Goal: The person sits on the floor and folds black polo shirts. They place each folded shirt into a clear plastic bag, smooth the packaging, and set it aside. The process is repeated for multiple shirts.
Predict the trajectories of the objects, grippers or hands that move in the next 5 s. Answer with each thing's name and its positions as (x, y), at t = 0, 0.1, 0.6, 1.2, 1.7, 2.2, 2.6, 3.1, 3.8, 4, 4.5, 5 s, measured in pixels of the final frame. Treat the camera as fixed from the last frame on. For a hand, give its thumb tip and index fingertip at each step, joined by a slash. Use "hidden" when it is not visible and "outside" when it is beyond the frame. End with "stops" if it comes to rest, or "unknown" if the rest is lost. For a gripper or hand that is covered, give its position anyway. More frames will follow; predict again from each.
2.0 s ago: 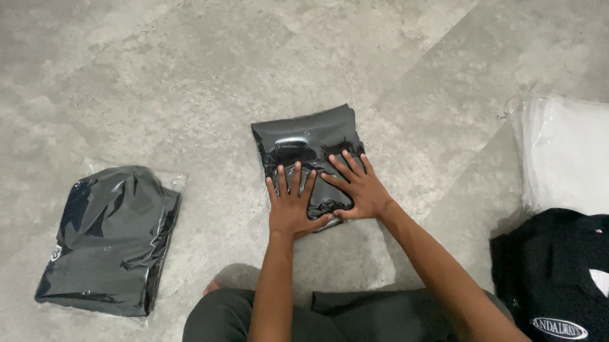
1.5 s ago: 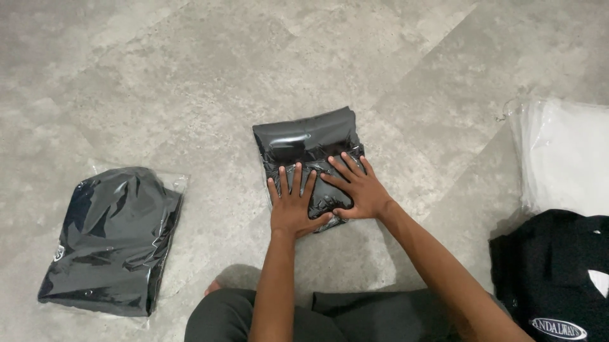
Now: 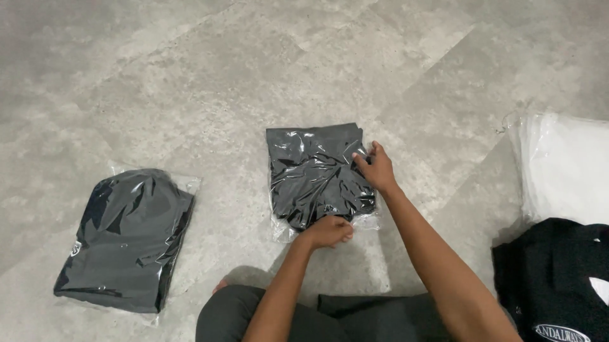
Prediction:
black polo shirt packed in clear bag: (321, 179) (320, 178) (336, 150) (344, 198) (350, 204) (353, 203) (353, 202) (351, 203) stops
left hand: (355, 230)/(352, 229) (349, 225)/(351, 225) (360, 201)/(355, 194) (313, 205)/(310, 188) (297, 208)/(296, 199) (344, 214)/(342, 180) (350, 210)/(349, 180) (351, 210)/(349, 181) (351, 211)/(347, 182) (351, 211)/(347, 181) (351, 211)/(346, 182) (322, 209)/(299, 182)
right hand: (353, 155)/(374, 143) (355, 150)/(369, 146) (380, 167)/(385, 160) (395, 210)/(402, 203) (409, 228)/(395, 224) (350, 224)/(359, 188) (349, 213)/(356, 182) (348, 211)/(352, 183) (349, 211)/(350, 184) (349, 211)/(350, 184) (349, 212)/(350, 185) (381, 204)/(399, 182)

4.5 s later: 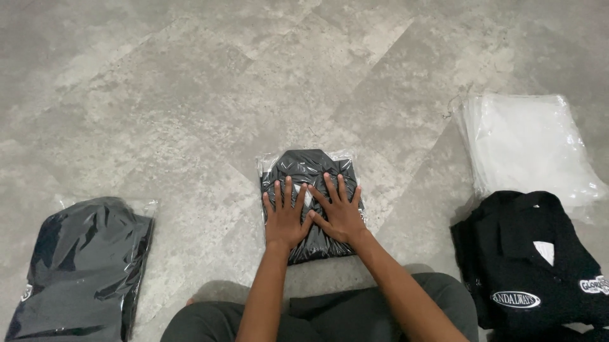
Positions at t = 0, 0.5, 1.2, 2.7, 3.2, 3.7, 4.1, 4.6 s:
black polo shirt packed in clear bag: (310, 205) (309, 205) (309, 223) (117, 262) (90, 271) (95, 271) (93, 273) (79, 266)
left hand: (313, 212)/(305, 184) (284, 214)/(258, 191) (273, 222)/(259, 219) (28, 281)/(23, 275) (63, 270)/(47, 243) (74, 266)/(61, 240) (85, 263)/(77, 242) (188, 223)/(191, 212)
right hand: (309, 213)/(308, 187) (340, 201)/(355, 178) (346, 210)/(354, 209) (114, 251)/(150, 235) (67, 308)/(53, 264) (80, 303)/(69, 260) (98, 281)/(79, 257) (301, 221)/(292, 202)

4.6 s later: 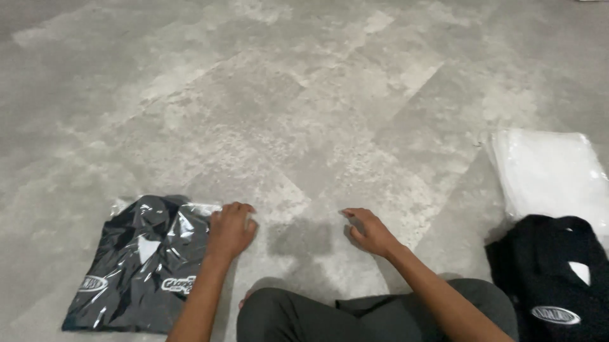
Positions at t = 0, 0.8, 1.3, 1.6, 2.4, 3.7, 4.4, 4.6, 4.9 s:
folded black polo shirt: (554, 277) (540, 282) (522, 283) (526, 282) (556, 281) (366, 207) (358, 208) stops
left hand: (252, 222)/(253, 213) (531, 292)/(515, 284) (546, 304)/(500, 279) (555, 300)/(503, 275) (591, 276)/(531, 246) (351, 205)/(335, 187) (353, 210)/(348, 186) (350, 209)/(347, 187) (353, 200)/(346, 186)
right hand: (353, 228)/(344, 211) (586, 280)/(586, 270) (604, 296)/outside outside outside (401, 194)/(410, 182) (378, 201)/(392, 183) (384, 204)/(403, 189) (401, 212)/(411, 200)

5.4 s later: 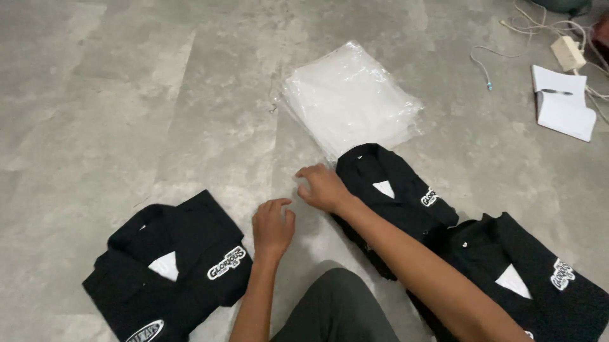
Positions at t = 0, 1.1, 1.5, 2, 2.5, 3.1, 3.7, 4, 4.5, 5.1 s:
folded black polo shirt: (169, 276) (169, 276) (169, 276) (169, 276) (169, 276) (169, 276) (169, 276) (176, 272) (180, 281) (173, 198)
clear plastic bag: hidden (278, 94) (256, 147) (199, 258) (159, 295) outside outside outside stops
left hand: (286, 210)/(291, 204) (279, 164)/(264, 156) (224, 194)/(220, 189) (114, 286)/(113, 279) (57, 333)/(55, 325) (124, 316)/(118, 304) (139, 319)/(108, 308) (145, 317)/(117, 305) (145, 320)/(120, 304) (147, 323)/(115, 309)
right hand: (299, 186)/(298, 176) (270, 151)/(262, 134) (243, 177)/(233, 164) (267, 214)/(275, 198) (227, 253)/(230, 249) (150, 305)/(155, 285) (187, 253)/(190, 239) (188, 245)/(227, 218) (193, 270)/(212, 244) (221, 208)/(224, 205)

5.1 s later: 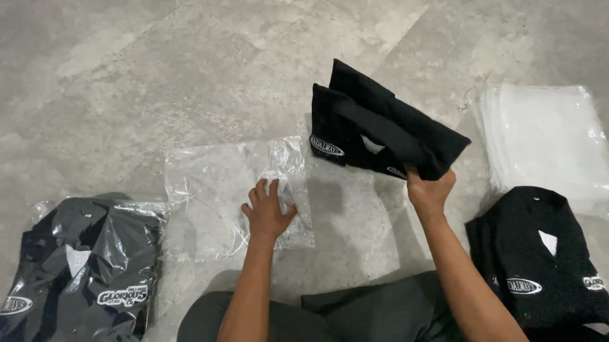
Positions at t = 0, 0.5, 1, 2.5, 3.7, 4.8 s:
folded black polo shirt: (383, 128) (386, 190) (384, 188) (354, 185) (359, 183) (381, 194)
clear plastic bag: (238, 198) (238, 201) (243, 200) (241, 196) (236, 191) (274, 159)
left hand: (293, 207)/(276, 183) (291, 211)/(277, 187) (307, 209)/(300, 185) (313, 205)/(310, 193) (295, 207)/(289, 187) (303, 211)/(306, 196)
right hand: (411, 160)/(419, 158) (432, 199)/(455, 167) (402, 188)/(423, 180) (325, 214)/(346, 169) (357, 220)/(357, 170) (377, 207)/(378, 192)

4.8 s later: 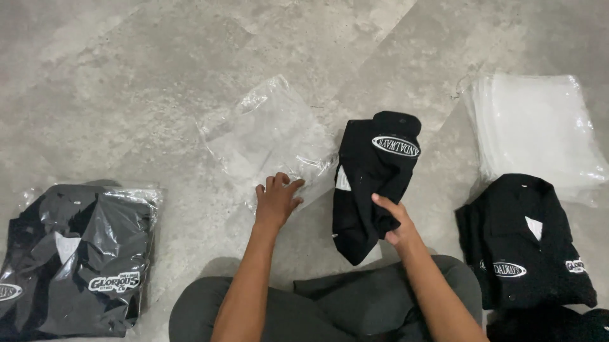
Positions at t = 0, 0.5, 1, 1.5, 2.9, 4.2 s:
folded black polo shirt: (375, 182) (358, 196) (331, 209) (320, 212) (307, 190) (324, 196)
clear plastic bag: (268, 147) (269, 146) (260, 137) (257, 129) (268, 120) (289, 136)
left hand: (298, 200)/(301, 184) (294, 195)/(291, 193) (287, 171)/(288, 171) (279, 152)/(279, 150) (312, 171)/(314, 167) (273, 200)/(269, 194)
right hand: (371, 195)/(373, 180) (350, 215)/(362, 193) (337, 235)/(341, 203) (331, 230)/(321, 192) (308, 205)/(310, 180) (332, 207)/(331, 191)

